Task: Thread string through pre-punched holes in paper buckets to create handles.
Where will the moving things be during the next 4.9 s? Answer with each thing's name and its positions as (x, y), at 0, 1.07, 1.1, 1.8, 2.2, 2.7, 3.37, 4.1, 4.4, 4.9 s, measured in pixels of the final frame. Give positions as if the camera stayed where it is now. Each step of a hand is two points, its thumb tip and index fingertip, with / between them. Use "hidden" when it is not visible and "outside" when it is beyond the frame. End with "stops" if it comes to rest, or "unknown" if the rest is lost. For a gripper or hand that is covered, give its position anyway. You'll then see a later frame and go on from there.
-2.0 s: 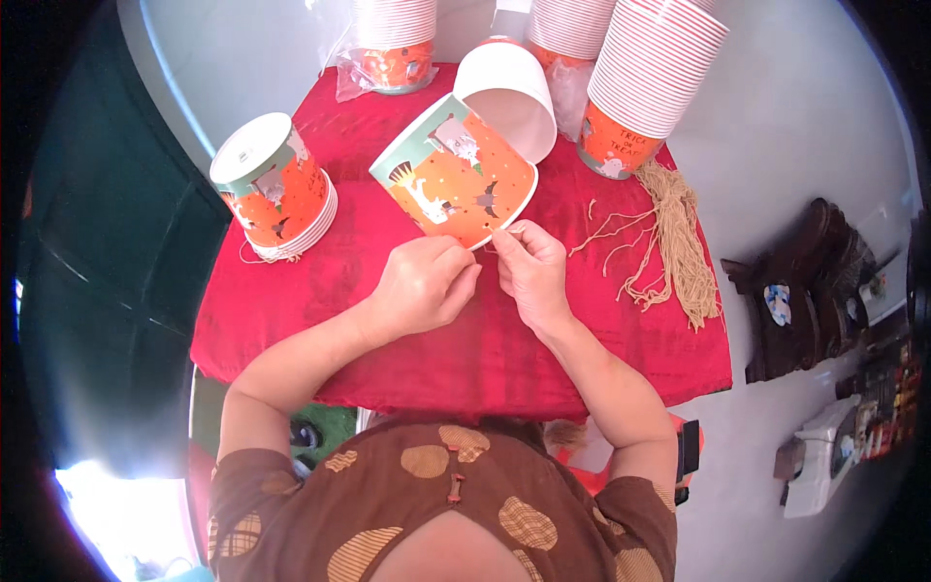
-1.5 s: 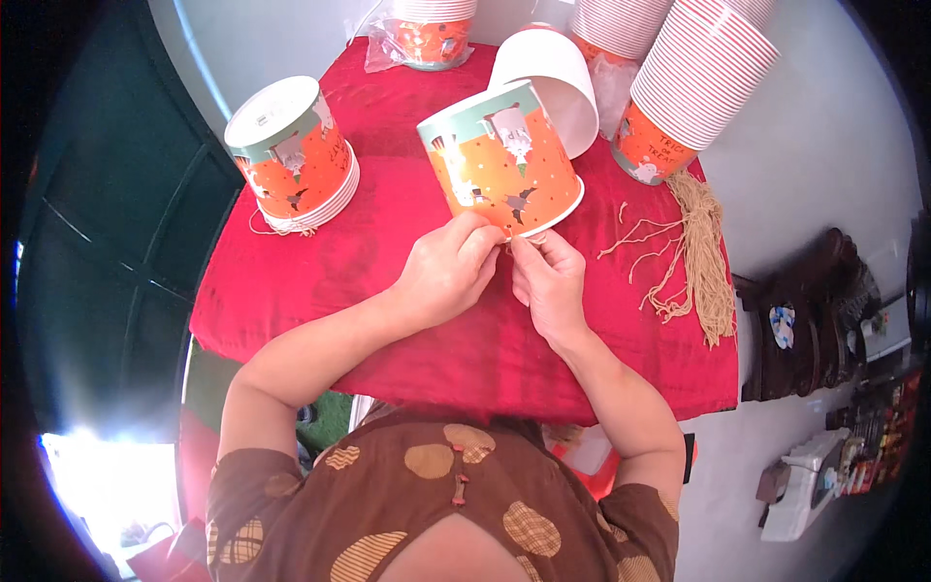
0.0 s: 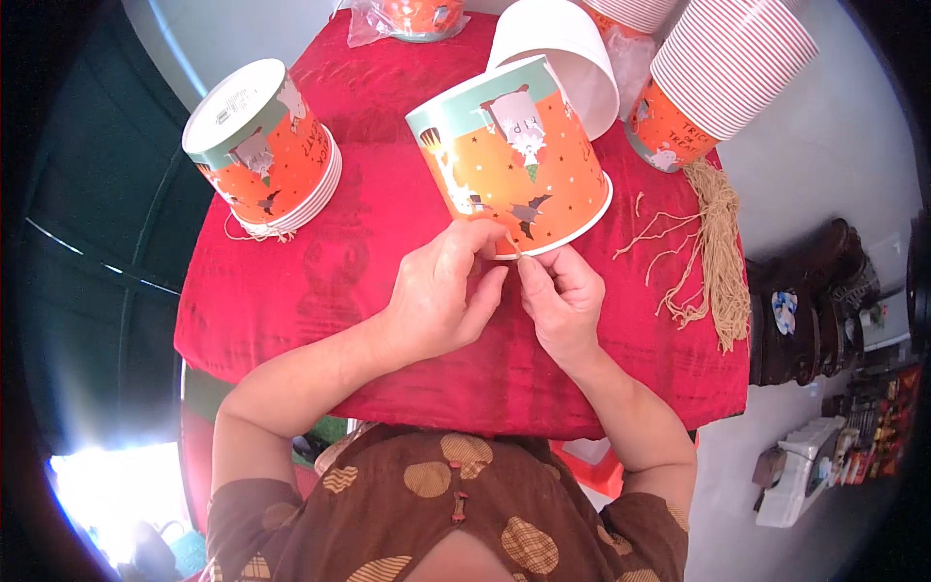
orange Halloween paper bucket: (509, 160) (520, 166) (521, 167) (535, 176) (545, 178) (554, 167) (519, 195) (519, 165) stops
tan twine string: (516, 253) (504, 268) (504, 268) (501, 270) (508, 271) (527, 263) (643, 209) (611, 201) (619, 180) (596, 237)
left hand: (495, 269)/(501, 234) (486, 275)/(480, 274) (486, 273)/(480, 274) (484, 277)/(485, 271) (489, 273)/(483, 269) (476, 262)/(467, 260) (429, 227)/(447, 171) (403, 164)/(399, 146) (412, 167)/(410, 156) (410, 179)/(404, 169)
right hand: (522, 260)/(515, 263) (516, 278)/(508, 264) (516, 279)/(508, 261) (516, 279)/(504, 265) (523, 274)/(503, 261) (559, 243)/(558, 282) (496, 299)/(487, 276) (522, 272)/(527, 254) (526, 270)/(529, 257) (634, 214)/(630, 190)

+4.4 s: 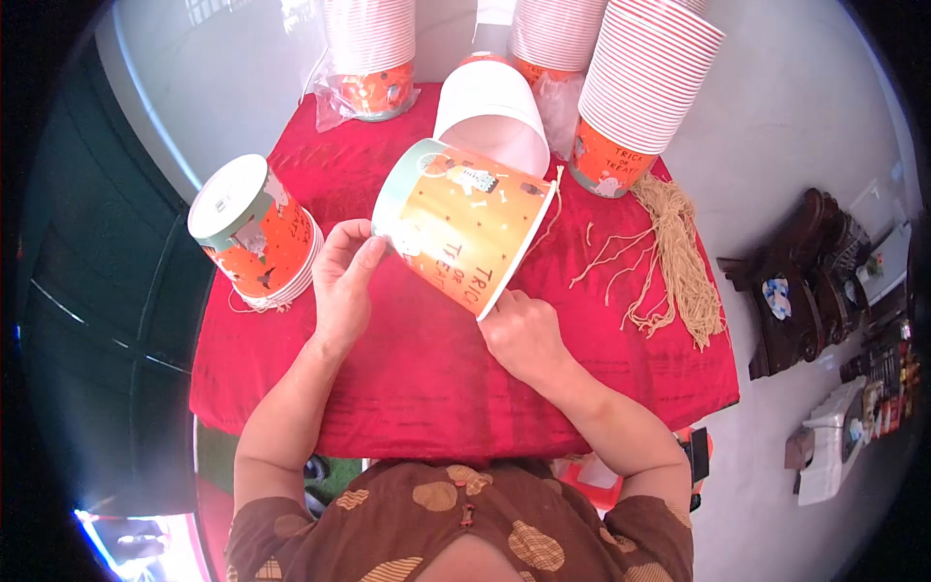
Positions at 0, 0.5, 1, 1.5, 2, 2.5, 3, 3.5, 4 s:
tan twine string: (554, 218) (540, 273) (533, 314) (531, 264) (524, 252) stops
left hand: (377, 240)/(374, 231) (376, 250)/(370, 242) (389, 259)/(381, 244) (444, 319)/(440, 309) (461, 325)/(447, 298) (452, 320)/(444, 311) (445, 321)/(442, 309) (452, 322)/(444, 314) (449, 331)/(442, 324)
right hand: (491, 313)/(490, 302) (572, 244)/(566, 224) (564, 249)/(555, 263) (481, 309)/(485, 311) (474, 320)/(466, 296) (470, 328)/(461, 305) (471, 327)/(461, 308) (472, 326)/(464, 310) (480, 321)/(472, 310)

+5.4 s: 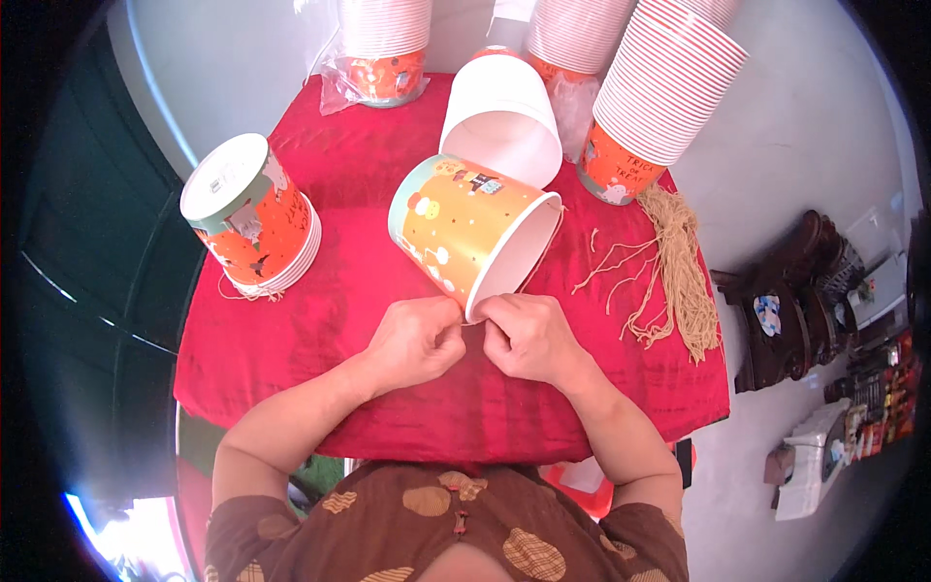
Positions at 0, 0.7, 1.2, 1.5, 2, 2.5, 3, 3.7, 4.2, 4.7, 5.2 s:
orange Halloween paper bucket: (474, 233) (492, 217) (472, 223) (462, 237) (448, 246) (467, 246) (458, 239) (452, 260) (423, 213) (438, 227) (459, 221)
tan twine string: (547, 252) (548, 286) (548, 314) (569, 251) (528, 343) (519, 342) (508, 334) (428, 368) (472, 316) (472, 330) (495, 315)
left hand: (451, 335)/(444, 331) (441, 301)/(430, 312) (410, 283)/(392, 211) (400, 300)/(367, 182) (375, 262)/(380, 191) (400, 264)/(382, 189) (420, 269)/(376, 213) (400, 291)/(385, 192) (398, 245)/(330, 190) (419, 254)/(345, 197) (436, 304)/(431, 293)
right hand: (488, 325)/(487, 317) (518, 278)/(528, 305) (570, 260)/(566, 292) (566, 262)/(561, 293) (560, 256)/(522, 276) (558, 251)/(520, 246) (553, 250)/(519, 263) (551, 249)/(516, 265) (508, 286)/(492, 271) (479, 302)/(470, 331) (508, 280)/(485, 306)

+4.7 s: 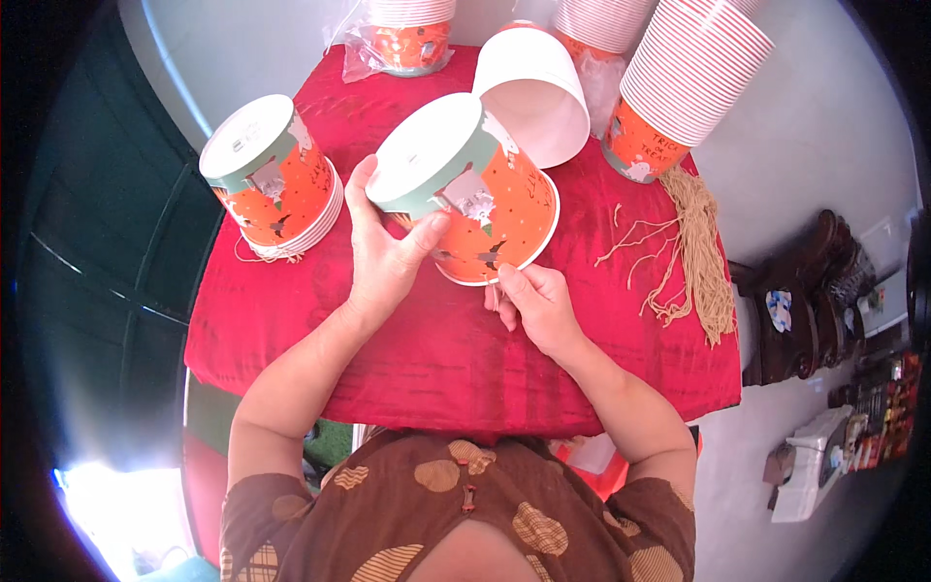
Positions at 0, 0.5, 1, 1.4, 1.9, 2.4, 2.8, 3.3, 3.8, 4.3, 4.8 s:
orange Halloween paper bucket: (465, 191) (487, 186) (484, 183) (490, 184) (495, 185) (510, 190) (513, 190) (491, 196) (477, 195) (415, 164) (156, 229)
tan twine string: (496, 295) (519, 282) (509, 278) (500, 276) (498, 276) (491, 282) (502, 282) (481, 295) (462, 306) (412, 301) (235, 317)
left hand: (447, 215)/(371, 158) (462, 268)/(458, 255) (492, 294)/(503, 275) (476, 281)/(482, 274) (478, 280)/(481, 274) (474, 273)/(479, 270) (461, 261)/(465, 255) (474, 242)/(422, 182) (472, 247)/(418, 179) (406, 237)/(343, 162) (156, 311)/(121, 280)
right hand: (504, 268)/(493, 298) (534, 247)/(509, 273) (522, 255)/(502, 291) (507, 279)/(497, 288) (500, 280)/(488, 272) (497, 280)/(487, 282) (527, 259)/(532, 295) (507, 276)/(517, 308) (485, 292)/(484, 316) (526, 262)/(505, 247) (516, 259)/(502, 255)

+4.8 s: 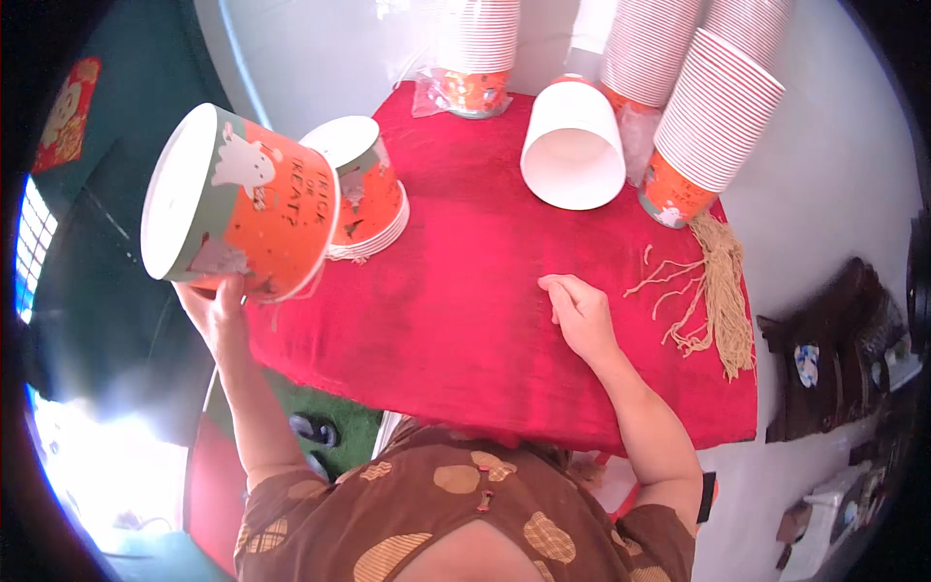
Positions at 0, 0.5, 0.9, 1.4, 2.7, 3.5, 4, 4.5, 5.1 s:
orange Halloween paper bucket: (242, 204) (226, 181) (278, 135) (316, 128) (341, 169) (344, 173) stops
tan twine string: (298, 295) (273, 240) (293, 200) (304, 245) (317, 258) (318, 258) (320, 259) hidden hidden
left hand: (228, 271)/(195, 240) (203, 197)/(198, 194) (252, 146)/(246, 138) (304, 140)/(275, 120) (352, 188)/(290, 154) (353, 193)/(294, 158) (352, 196)/(296, 159) stops

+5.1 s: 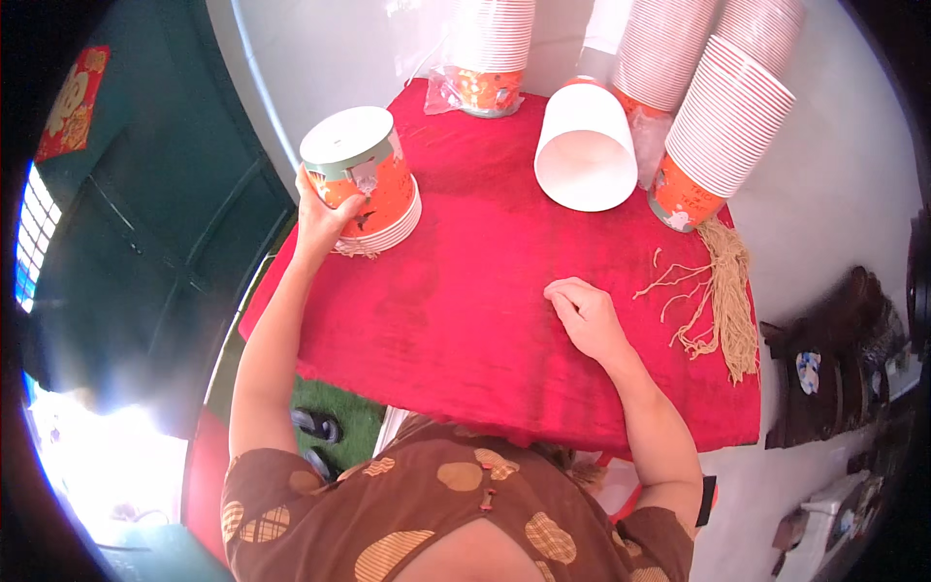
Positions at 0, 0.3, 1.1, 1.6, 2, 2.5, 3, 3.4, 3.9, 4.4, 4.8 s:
orange Halloween paper bucket: (585, 169) (585, 169) (585, 169) (585, 169) (584, 169) (583, 172) (583, 175) (579, 179) (597, 202) (543, 219) (535, 218)
left hand: (362, 196)/(306, 159) (351, 196)/(303, 160) (532, 266)/(521, 266) (525, 190)/(514, 194) (532, 180)/(517, 182) (533, 181)/(524, 183) (530, 183)/(527, 186) (528, 189)/(528, 186) (537, 248)/(536, 175) (513, 282)/(468, 170) (459, 257)/(443, 185)
right hand: (555, 297)/(550, 294) (551, 295)/(546, 294) (548, 297)/(543, 296) (575, 275)/(571, 269) (621, 207)/(633, 205) (618, 204)/(627, 207) (617, 207)/(622, 210) (616, 212)/(619, 208) (637, 242)/(639, 212) (625, 218)/(596, 218) (669, 259)/(668, 259)

